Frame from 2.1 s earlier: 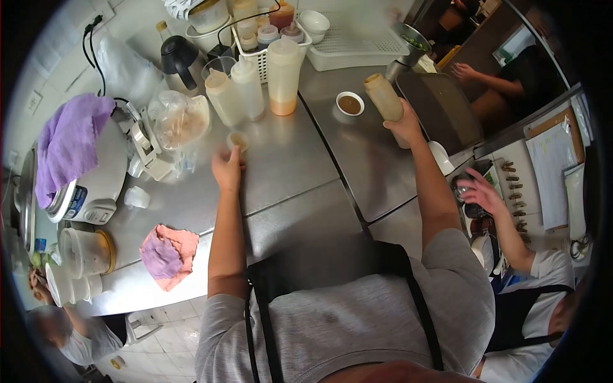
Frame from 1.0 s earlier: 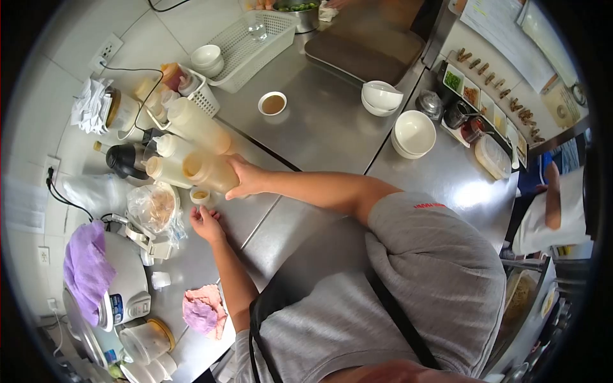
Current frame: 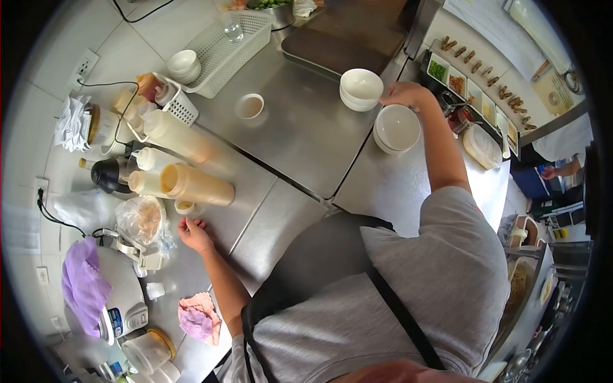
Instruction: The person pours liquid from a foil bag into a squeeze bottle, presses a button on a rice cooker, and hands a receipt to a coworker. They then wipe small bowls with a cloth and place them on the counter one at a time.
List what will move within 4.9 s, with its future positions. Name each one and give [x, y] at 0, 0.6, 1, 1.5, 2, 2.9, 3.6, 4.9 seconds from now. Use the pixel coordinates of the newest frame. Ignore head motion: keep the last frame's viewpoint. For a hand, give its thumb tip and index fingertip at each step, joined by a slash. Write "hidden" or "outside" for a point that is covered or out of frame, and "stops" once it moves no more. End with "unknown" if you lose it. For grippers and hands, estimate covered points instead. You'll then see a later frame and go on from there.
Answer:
stack of small white bowls: [361, 90] [324, 102] [212, 39] [213, 50] [206, 47] [206, 47] [206, 47] hidden
stack of larger white bowls: [397, 129] [397, 129] [397, 129] [397, 129] [397, 129] [228, 42] [196, 79] hidden
left hand: [187, 219]/[185, 216] [190, 218]/[186, 217] [196, 219]/[192, 217] [197, 216]/[194, 216] [198, 218]/[189, 213] [194, 210]/[191, 211] [191, 216]/[177, 221] outside
right hand: [385, 106]/[386, 93] [329, 95]/[320, 90] [222, 35]/[222, 35] [216, 42]/[222, 45] [248, 22]/[256, 18] [248, 41]/[243, 33] [196, 57]/[200, 47] [200, 320]/[199, 315]

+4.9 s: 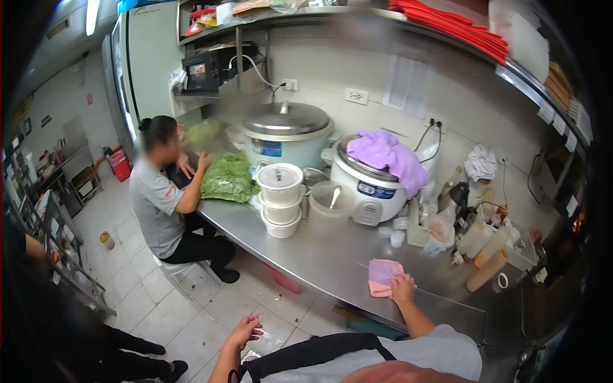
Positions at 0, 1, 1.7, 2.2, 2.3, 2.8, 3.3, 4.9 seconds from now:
left hand: [257, 320]/[257, 319] [242, 209]/[242, 205] [245, 209]/[247, 202] [214, 171]/[216, 167] [203, 158]/[205, 154] [203, 165]/[208, 160] [202, 165]/[207, 160] [244, 204]/[246, 198]
right hand: [392, 283]/[395, 281] [384, 242]/[394, 240] [309, 61]/[319, 59] outside outside outside outside [304, 3]/[303, 4]

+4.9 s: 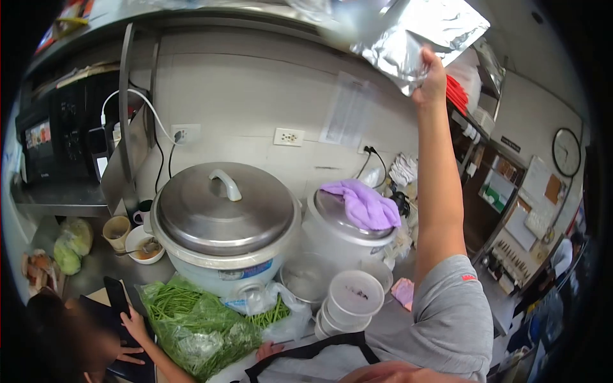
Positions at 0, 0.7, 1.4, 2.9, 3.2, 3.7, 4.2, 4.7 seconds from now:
silver foil bag: [421, 38] [429, 281] [493, 282] [465, 211] [463, 209] stops
left hand: [254, 344]/[246, 336] [387, 338]/[381, 326] [486, 290]/[485, 290] [462, 205]/[459, 204] [457, 208]/[456, 208] [457, 211]/[452, 209] stops
right hand: [425, 49]/[417, 47] [430, 319]/[425, 316] [483, 319]/[469, 321] [480, 210]/[479, 209] [479, 204]/[477, 202] [481, 197]/[481, 193] [481, 199]/[476, 193] [481, 200]/[474, 195]

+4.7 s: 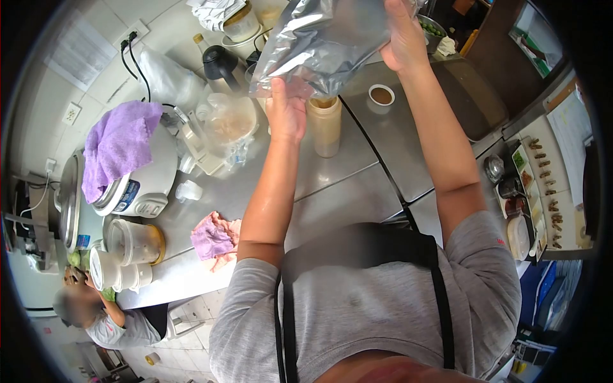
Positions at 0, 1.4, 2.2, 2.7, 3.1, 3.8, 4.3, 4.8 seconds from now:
silver foil bag: [328, 44] [339, 39] [337, 37] [337, 37] [338, 39] [336, 36] [327, 43] [326, 42]
left hand: [272, 78]/[286, 64] [275, 76]/[285, 61] [259, 61]/[273, 62] [275, 71]/[285, 62] [281, 69]/[289, 68] [311, 61]/[313, 53] [325, 71]/[321, 61] [315, 64]/[312, 62]
right hand: outside [388, 22]/[374, 13] [377, 15]/[361, 9] [374, 22]/[364, 16] [359, 39]/[352, 27] [356, 30]/[347, 19] [346, 52]/[332, 43] [336, 55]/[329, 52]

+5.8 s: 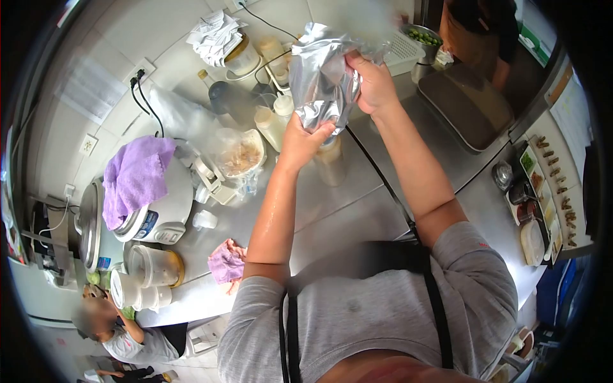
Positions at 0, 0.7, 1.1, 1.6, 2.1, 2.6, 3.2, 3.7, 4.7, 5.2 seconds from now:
silver foil bag: [326, 79] [314, 79] [317, 84] [310, 85] [312, 87] [307, 87] [306, 77] [304, 79] [299, 87] [293, 89]
left hand: [331, 125]/[320, 108] [329, 126]/[323, 113] [330, 128]/[323, 115] [332, 129]/[328, 115] [344, 140]/[318, 97] [325, 118]/[322, 111] [332, 125]/[321, 101] [318, 105]/[310, 94] [309, 100]/[305, 91] [306, 103]/[305, 94]
right hand: [349, 51]/[339, 44] [331, 59]/[317, 38] [315, 56]/[318, 42] [316, 96]/[294, 77] [299, 81]/[296, 76] [302, 105]/[294, 51] [287, 94]/[287, 80] [281, 103]/[280, 85] [318, 135]/[314, 122] [314, 131]/[310, 119]

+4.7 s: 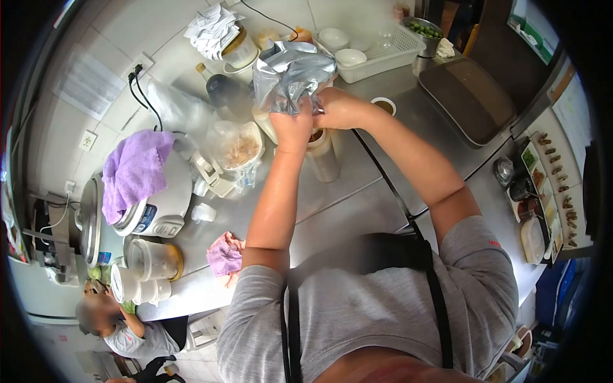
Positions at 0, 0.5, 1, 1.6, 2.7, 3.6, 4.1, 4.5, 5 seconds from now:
silver foil bag: [294, 79] [288, 80] [273, 77] [258, 78] [466, 322] outside hidden hidden hidden
left hand: [304, 92]/[300, 83] [302, 95]/[300, 85] [299, 92]/[297, 88] [287, 83]/[285, 81] [478, 306]/[483, 314] [496, 336]/[504, 325] [515, 311]/[522, 300] [517, 309]/[524, 299] [520, 310]/[524, 305]
right hand: [314, 127]/[310, 113] [310, 123]/[307, 110] [308, 122]/[307, 111] [277, 84]/[271, 48] [446, 343]/[492, 327] outside unknown

